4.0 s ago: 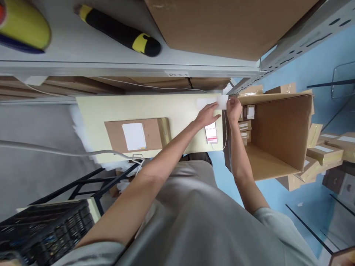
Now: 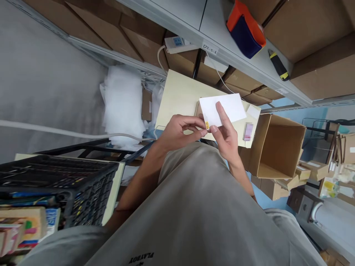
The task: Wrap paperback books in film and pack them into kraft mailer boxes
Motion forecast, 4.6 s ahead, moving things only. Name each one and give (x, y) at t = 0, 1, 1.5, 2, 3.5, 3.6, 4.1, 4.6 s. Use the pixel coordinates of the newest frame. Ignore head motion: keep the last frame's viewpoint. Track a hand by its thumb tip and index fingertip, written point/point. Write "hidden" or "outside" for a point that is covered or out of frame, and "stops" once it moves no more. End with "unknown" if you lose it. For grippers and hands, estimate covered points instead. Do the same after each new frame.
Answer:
white shipping label: (223, 110) (215, 114) (211, 115) (226, 126) (239, 116) (235, 113) (226, 118) (211, 125)
left hand: (211, 134)/(207, 131) (200, 129)/(200, 132) (171, 104)/(172, 105) unknown
right hand: (208, 130)/(215, 100) (198, 128)/(200, 128) (231, 123)/(229, 130) (236, 128)/(234, 135) (250, 113)/(244, 117) (246, 115)/(243, 118) (233, 122)/(232, 125) (218, 132)/(216, 134)

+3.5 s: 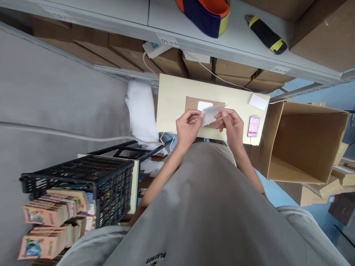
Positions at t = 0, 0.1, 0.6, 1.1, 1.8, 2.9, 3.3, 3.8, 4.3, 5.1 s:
white shipping label: (212, 114) (208, 111) (201, 117) (191, 126) (204, 113) stops
left hand: (205, 114)/(202, 115) (201, 113)/(198, 115) (194, 120)/(191, 121) (188, 124)/(188, 125) (198, 111)/(198, 111) (198, 112)/(198, 114) (198, 113)/(198, 115) (203, 118)/(199, 114) (201, 107)/(197, 106) (204, 116)/(204, 105)
right hand: (221, 110)/(219, 114) (219, 113)/(219, 115) (210, 121)/(212, 124) (197, 133)/(197, 136) (211, 115)/(211, 117) (212, 116)/(211, 118) (212, 117)/(211, 119) (208, 117)/(211, 118) (210, 110)/(212, 116) (208, 116)/(210, 106)

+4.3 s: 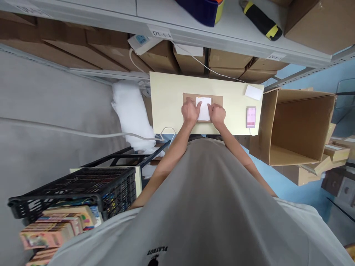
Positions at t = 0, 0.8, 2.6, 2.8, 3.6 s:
white shipping label: (204, 109) (203, 108) (203, 108) (203, 108) (243, 112)
kraft mailer box: (203, 109) (203, 109) (203, 109) (203, 109) (237, 123)
left hand: (199, 102)/(195, 101) (203, 112)/(201, 100) (195, 124)/(174, 110) (195, 125)/(178, 110) (218, 117)/(219, 109)
right hand: (208, 104)/(211, 110) (207, 110)/(207, 100) (212, 126)/(226, 113) (214, 122)/(225, 115) (249, 141)/(249, 135)

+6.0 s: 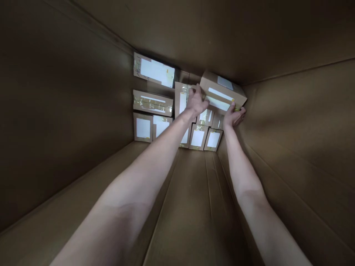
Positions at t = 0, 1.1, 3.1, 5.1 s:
kraft mailer box: (223, 93) (224, 86) (219, 92) (227, 103)
left hand: (208, 101)/(199, 85) (217, 102)/(209, 86) (206, 105)/(199, 93) outside
right hand: (234, 102)/(240, 105) (222, 101)/(230, 92) (229, 106)/(235, 98) outside/(154, 265)

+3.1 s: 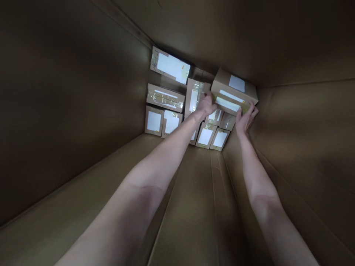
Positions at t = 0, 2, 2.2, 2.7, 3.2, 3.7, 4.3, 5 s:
kraft mailer box: (234, 93) (247, 103) stops
left hand: (218, 105)/(212, 92) outside unknown
right hand: (241, 108)/(249, 100) outside/(168, 262) unknown

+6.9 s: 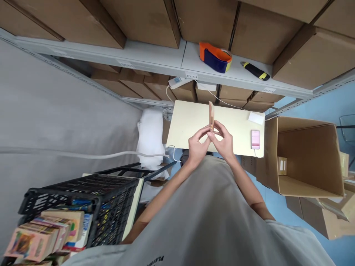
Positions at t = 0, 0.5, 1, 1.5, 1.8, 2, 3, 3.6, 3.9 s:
pink paperback book: (211, 118) (213, 126) (204, 124) (208, 129) (206, 129) (201, 126) (203, 128) (204, 131) (203, 133)
left hand: (214, 133)/(212, 129) (203, 131)/(204, 129) (198, 133)/(198, 132) (198, 133)/(196, 124) (198, 132)/(200, 133) (196, 130)/(197, 130) (198, 133)/(200, 133) (197, 134)/(194, 125) (194, 135)/(193, 131)
right hand: (210, 130)/(211, 122) (216, 128)/(213, 126) (207, 138)/(208, 126) (214, 133)/(211, 133) (213, 132)/(209, 128) (217, 129)/(216, 120) (215, 130)/(216, 121) (209, 133)/(207, 128) (210, 136)/(208, 131)

